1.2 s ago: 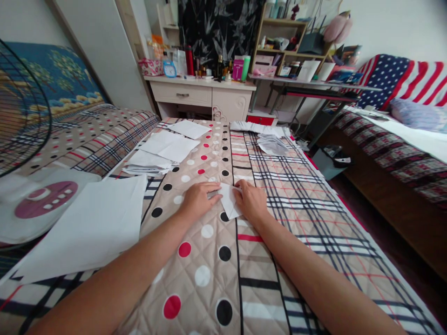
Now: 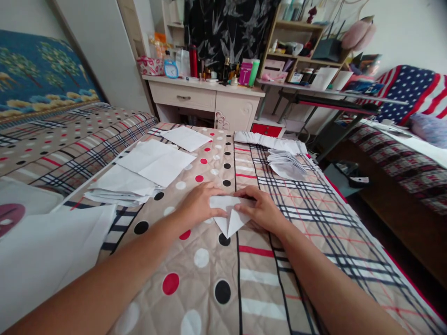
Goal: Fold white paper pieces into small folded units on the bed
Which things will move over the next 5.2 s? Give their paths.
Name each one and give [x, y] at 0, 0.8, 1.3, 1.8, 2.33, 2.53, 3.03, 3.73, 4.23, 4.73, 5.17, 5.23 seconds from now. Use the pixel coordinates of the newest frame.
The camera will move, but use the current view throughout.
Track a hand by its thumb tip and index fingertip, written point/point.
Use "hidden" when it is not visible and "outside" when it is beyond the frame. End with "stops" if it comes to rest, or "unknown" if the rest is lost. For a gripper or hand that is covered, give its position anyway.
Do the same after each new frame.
left hand: [226, 214]/[228, 194] [224, 212]/[222, 199] [225, 203]/[226, 201] [223, 206]/[225, 206] [211, 205]/[221, 214] [206, 208]/[219, 216] [228, 213]/[221, 213] [230, 212]/[241, 214] [230, 213]/[239, 210] stops
right hand: [235, 205]/[234, 197] [232, 210]/[233, 199] [233, 207]/[232, 197] [235, 208]/[233, 211] [239, 213]/[234, 218] [238, 216]/[235, 219] [237, 218]/[235, 221] [254, 199]/[251, 202] [260, 213]/[249, 209] [247, 217]/[247, 208] [255, 216]/[250, 212] [256, 216]/[251, 212]

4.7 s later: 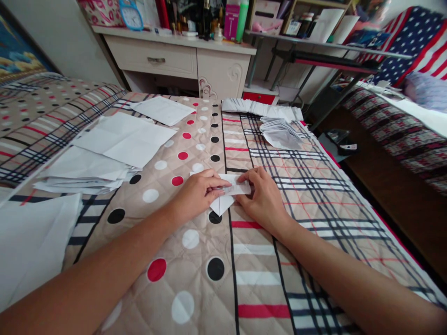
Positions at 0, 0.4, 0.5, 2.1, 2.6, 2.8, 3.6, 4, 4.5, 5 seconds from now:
white folded paper piece: [226, 191] [226, 191] [226, 191] [218, 190] [216, 190] [219, 190] [222, 192] [220, 162] [221, 177] [221, 171]
right hand: [241, 192]/[240, 183] [249, 191]/[244, 187] [250, 191]/[244, 188] [205, 187]/[207, 153] [223, 183]/[224, 154] [231, 186]/[231, 164] [239, 193]/[240, 190] [252, 163]/[244, 169] [243, 183]/[236, 184] [235, 173]/[233, 180]

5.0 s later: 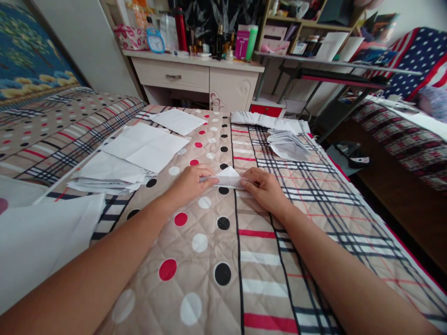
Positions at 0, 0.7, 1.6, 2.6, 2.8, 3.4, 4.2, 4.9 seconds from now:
left hand: [218, 181]/[218, 184] [219, 180]/[219, 183] [218, 178]/[213, 181] [213, 179]/[209, 181] [213, 180]/[207, 181] [213, 181]/[203, 181] [213, 181]/[203, 181] [206, 178]/[216, 183]
right hand: [242, 181]/[240, 188] [245, 183]/[252, 192] [247, 182]/[258, 190] [246, 183]/[255, 189] [246, 183]/[256, 190] [246, 184]/[256, 190] [246, 184]/[254, 188] [252, 184]/[248, 185]

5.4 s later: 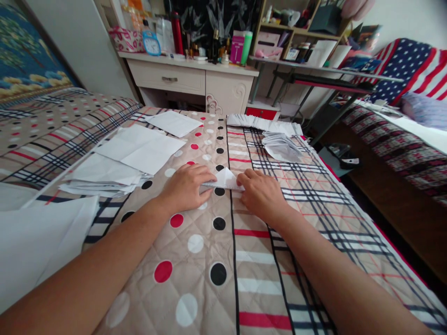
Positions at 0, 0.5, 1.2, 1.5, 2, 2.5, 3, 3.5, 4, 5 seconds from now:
white folded paper piece: [225, 181] [225, 177] [226, 188] [225, 190] [225, 195] [222, 193] [225, 189] [227, 167] [214, 184] [215, 190]
left hand: [212, 189]/[216, 183] [214, 180]/[215, 175] [223, 179]/[222, 176] [226, 179]/[222, 180] [231, 189]/[225, 186] [222, 180]/[216, 183] [220, 180]/[213, 180] [206, 160]/[207, 162] [218, 168]/[212, 171] [221, 170]/[214, 175]
right hand: [247, 191]/[241, 186] [245, 180]/[241, 180] [239, 184]/[240, 187] [235, 184]/[236, 188] [232, 186]/[231, 191] [242, 179]/[246, 187] [238, 181]/[236, 186] [245, 171]/[243, 177] [228, 186]/[230, 193] [224, 189]/[228, 203]

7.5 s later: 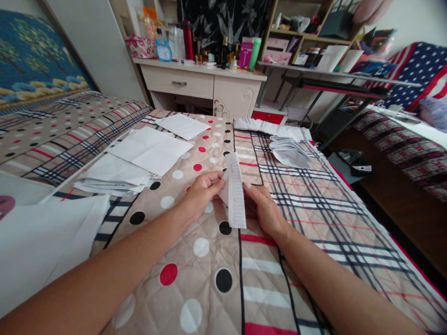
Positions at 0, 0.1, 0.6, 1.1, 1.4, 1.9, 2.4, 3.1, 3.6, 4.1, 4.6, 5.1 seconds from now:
white folded paper piece: [233, 191] [233, 191] [231, 193] [230, 194] [229, 194] [230, 194] [230, 194] [237, 194] [245, 189] [241, 188] [232, 180] [231, 184]
left hand: [234, 181]/[234, 181] [234, 181]/[234, 181] [233, 181]/[234, 180] [232, 180]/[232, 177] [232, 179]/[232, 178] [233, 180]/[232, 179] [233, 180]/[232, 180] [225, 184]/[233, 168] [224, 191]/[238, 188] [231, 199]/[232, 198] [234, 191]/[228, 179] [233, 188]/[228, 167]
right hand: [242, 184]/[231, 197] [242, 185]/[231, 197] [240, 187]/[233, 200] [237, 196]/[227, 202] [238, 201]/[226, 203] [237, 195]/[224, 202] [238, 199]/[223, 202] [233, 191]/[232, 193] [246, 188]/[246, 189] [246, 184]/[249, 193] [234, 190]/[239, 183] [233, 192]/[237, 179]

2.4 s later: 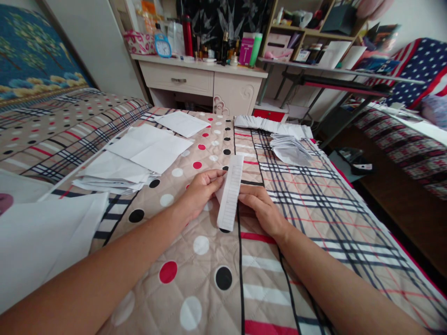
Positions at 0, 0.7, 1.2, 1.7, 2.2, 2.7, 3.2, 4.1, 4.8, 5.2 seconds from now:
white folded paper piece: [230, 192] [237, 192] [245, 187] [241, 186] [232, 178] [232, 182] [233, 197] [235, 199] [230, 195] [232, 188]
left hand: [233, 177]/[232, 178] [225, 182]/[234, 165] [224, 189]/[239, 186] [231, 197]/[232, 196] [234, 189]/[228, 177] [233, 186]/[228, 165] [228, 184]/[232, 175] [232, 187]/[238, 186] [235, 183]/[233, 178] [234, 183]/[231, 180]
right hand: [238, 197]/[223, 200] [233, 189]/[233, 191] [246, 186]/[246, 186] [246, 182]/[249, 191] [234, 188]/[239, 180] [233, 190]/[237, 177] [235, 186]/[238, 190] [235, 187]/[246, 196] [240, 188]/[245, 197] [244, 185]/[240, 187]

